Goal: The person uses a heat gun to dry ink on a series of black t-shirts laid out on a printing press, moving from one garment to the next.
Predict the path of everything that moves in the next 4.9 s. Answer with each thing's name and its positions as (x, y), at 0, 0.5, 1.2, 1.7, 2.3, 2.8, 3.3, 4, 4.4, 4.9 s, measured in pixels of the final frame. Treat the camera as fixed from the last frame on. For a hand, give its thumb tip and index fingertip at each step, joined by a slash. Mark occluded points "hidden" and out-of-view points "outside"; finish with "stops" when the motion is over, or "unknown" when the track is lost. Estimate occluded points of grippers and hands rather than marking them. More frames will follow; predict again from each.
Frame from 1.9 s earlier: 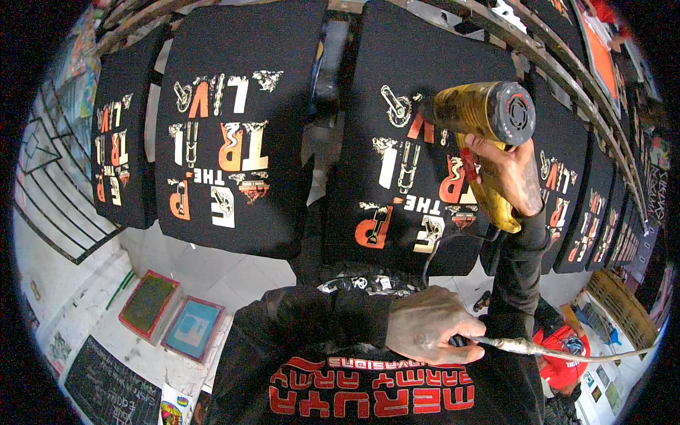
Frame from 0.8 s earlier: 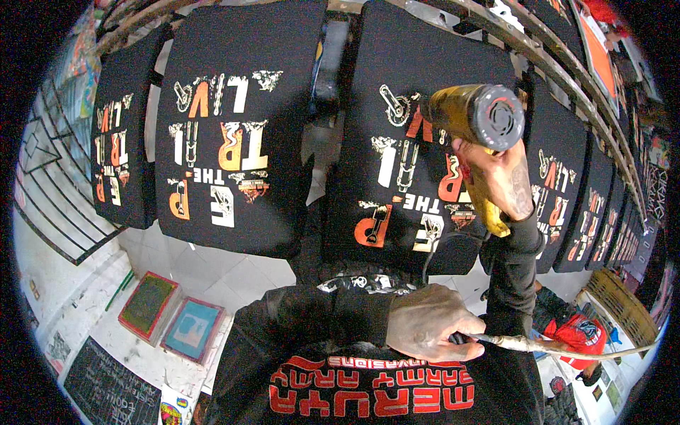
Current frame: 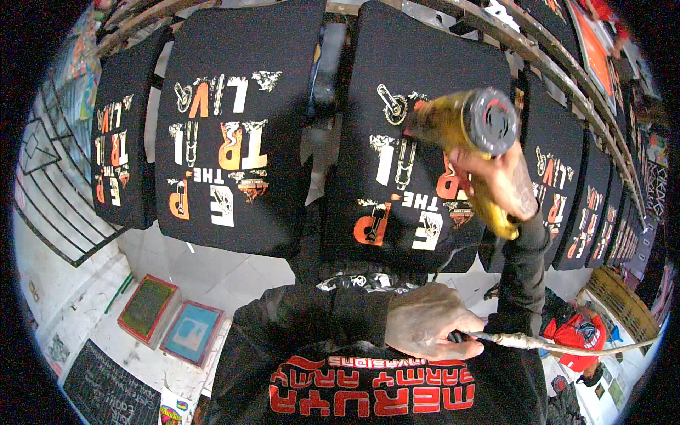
yellow heat gun: (472, 133) (483, 117) (470, 154) (438, 261) (417, 279) (401, 285) (384, 296) (388, 310) (382, 302) (375, 298)
taped black power cord: (473, 336) (473, 340) (467, 345) (438, 360) (370, 370) (364, 366) (305, 353) (257, 257) (271, 225) (267, 228)
left hand: (473, 350)/(452, 338) (472, 353)/(451, 340) (469, 361)/(447, 347) (433, 379)/(427, 361) (362, 399)/(362, 375) (350, 389)/(355, 374) (307, 383)/(297, 369) (267, 307)/(239, 281) (286, 279)/(263, 252) (283, 281)/(265, 252)
right hand: (458, 162)/(459, 138) (463, 141)/(471, 106) (453, 176)/(468, 140) (415, 286)/(438, 256) (385, 293)/(423, 272) (382, 297)/(410, 280) (354, 306)/(388, 290) (358, 314)/(412, 303) (353, 310)/(396, 295) (347, 302)/(402, 289)

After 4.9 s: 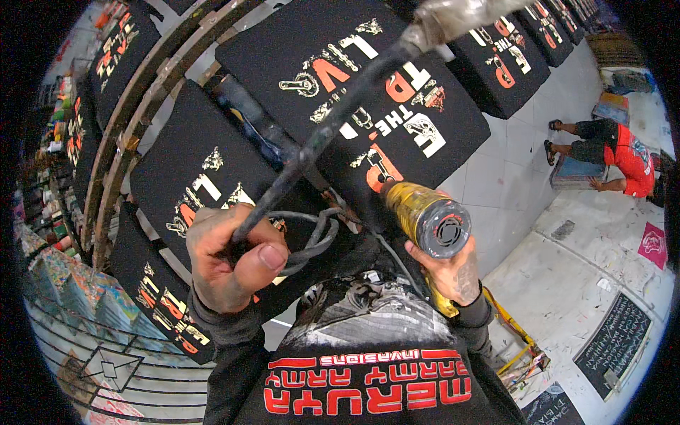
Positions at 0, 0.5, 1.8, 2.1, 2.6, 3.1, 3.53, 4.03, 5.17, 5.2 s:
yellow heat gun: (428, 221) (419, 224) (425, 197) (430, 197) (428, 196) (430, 211) (443, 206) (434, 185) (431, 166) (431, 169)
taped black power cord: (246, 228) (256, 234) (247, 224) (254, 233) (254, 231) (256, 228) (267, 224) (241, 219) (216, 186) (217, 183)
left hand: (281, 252)/(271, 249) (282, 256)/(269, 252) (274, 245)/(259, 243) (277, 252)/(265, 247) (280, 255)/(267, 248) (283, 251)/(271, 244) (291, 252)/(277, 246) (261, 253)/(252, 245) (248, 221)/(240, 209) (251, 221)/(243, 209)
right hand: (409, 245)/(441, 194) (402, 247)/(431, 190) (404, 224)/(427, 170) (409, 226)/(429, 173) (405, 227)/(425, 174) (409, 239)/(438, 185) (425, 238)/(448, 195) (417, 215)/(429, 184) (418, 195)/(432, 162) (419, 197)/(435, 163)

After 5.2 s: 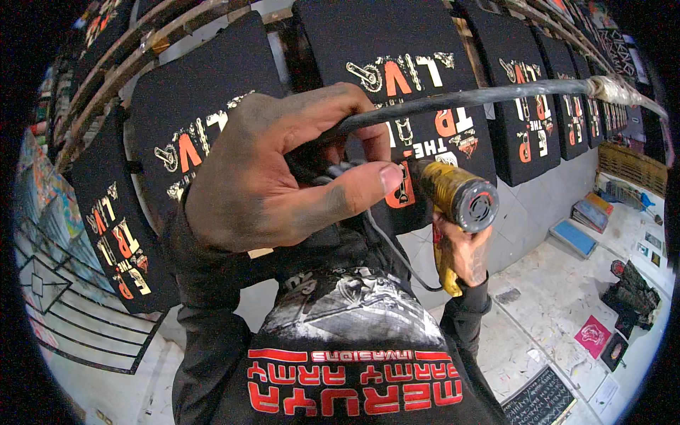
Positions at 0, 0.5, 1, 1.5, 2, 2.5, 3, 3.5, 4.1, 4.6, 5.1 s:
yellow heat gun: (456, 200) (441, 218) (434, 230) (454, 236) (460, 181) (448, 197) (328, 244) (312, 240) (309, 235) (288, 239) (278, 244)
taped black power cord: (348, 124) (377, 150) (363, 149) (362, 152) (345, 231) (312, 311) (274, 364) (268, 368) (273, 355) (273, 352) (261, 350)
left hand: (379, 182)/(359, 164) (396, 206)/(385, 185) (387, 205)/(375, 185) (373, 209)/(372, 169) (324, 266)/(343, 233) (323, 341)/(338, 323) (282, 402)/(275, 377) (259, 403)/(291, 371) (266, 389)/(286, 360) (262, 386)/(295, 342) (257, 383)/(272, 358)
right hand: (439, 220)/(459, 196) (418, 238)/(442, 208) (411, 251)/(442, 208) (433, 257)/(449, 234) (442, 199)/(455, 180) (429, 224)/(454, 193) (307, 282)/(344, 218) (307, 263)/(318, 240) (297, 265)/(325, 216) (273, 265)/(298, 222) (269, 269)/(284, 230)

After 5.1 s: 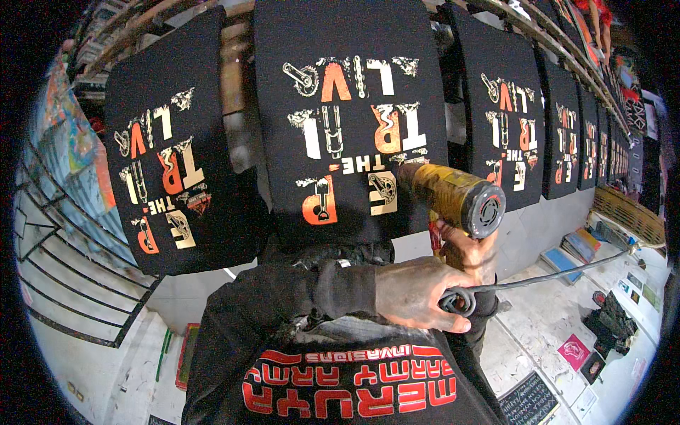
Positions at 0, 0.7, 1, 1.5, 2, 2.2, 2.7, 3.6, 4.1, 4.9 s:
yellow heat gun: (459, 200) (461, 196) (458, 192) (476, 191) (475, 203) (473, 206) (418, 211) (381, 208) (371, 215) (373, 225)
taped black power cord: (459, 299) (458, 304) (456, 307) (457, 305) (454, 309) (455, 310) (457, 316) (471, 320) (470, 317) (486, 301)
left hand: (467, 331)/(458, 308) (461, 337)/(459, 301) (458, 339)/(457, 301) (461, 337)/(457, 309) (455, 340)/(450, 314) (454, 338)/(452, 316) (446, 339)/(449, 321) (466, 343)/(468, 320) (466, 343)/(467, 319) (482, 326)/(482, 304)
right hand: (446, 222)/(461, 189) (451, 222)/(468, 192) (451, 219)/(463, 193) (466, 210)/(480, 191) (461, 228)/(486, 197) (456, 229)/(479, 199) (415, 239)/(439, 201) (393, 234)/(387, 204) (391, 247)/(379, 209) (387, 253)/(363, 202)

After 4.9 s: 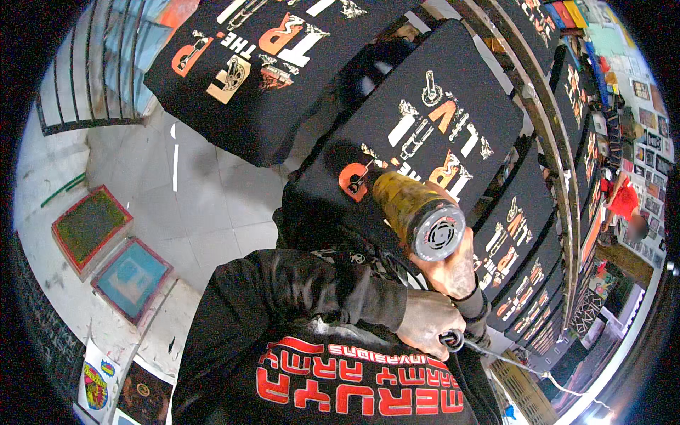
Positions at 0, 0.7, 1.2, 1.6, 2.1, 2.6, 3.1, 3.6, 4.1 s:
yellow heat gun: (420, 218) (405, 231) (415, 220) (405, 228) (417, 217) (441, 196) (450, 195) (402, 231) (384, 228)
right hand: (409, 249)/(429, 195) (403, 259)/(416, 200) (408, 246)/(428, 185) (404, 258)/(415, 196) (413, 243)/(428, 189) (432, 226)/(453, 175) (443, 226)/(453, 196) (402, 260)/(413, 199) (399, 242)/(392, 191)

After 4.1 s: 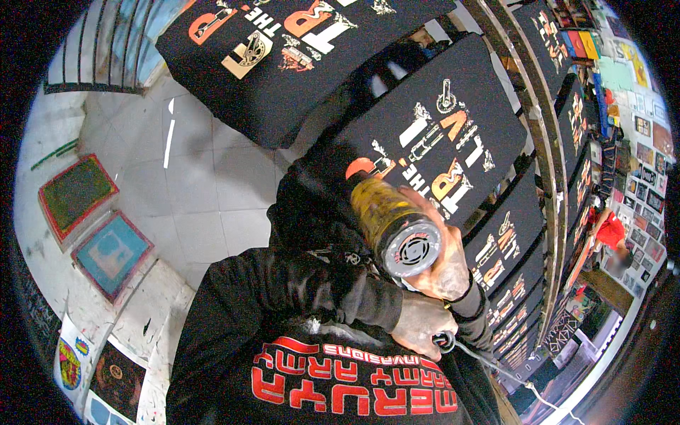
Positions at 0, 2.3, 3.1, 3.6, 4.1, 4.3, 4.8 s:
yellow heat gun: (395, 226) (409, 206) (424, 212) (475, 202) (507, 171) (505, 169) (512, 166)
taped black power cord: (445, 341) hidden (447, 339) (448, 343) (525, 341) (531, 322) (533, 297)
right hand: (412, 242)/(406, 191) (400, 234)/(422, 175) (413, 239)/(437, 184) (463, 230)/(483, 199) (502, 188)/(509, 175) (501, 188)/(507, 175) (504, 183)/(508, 171)

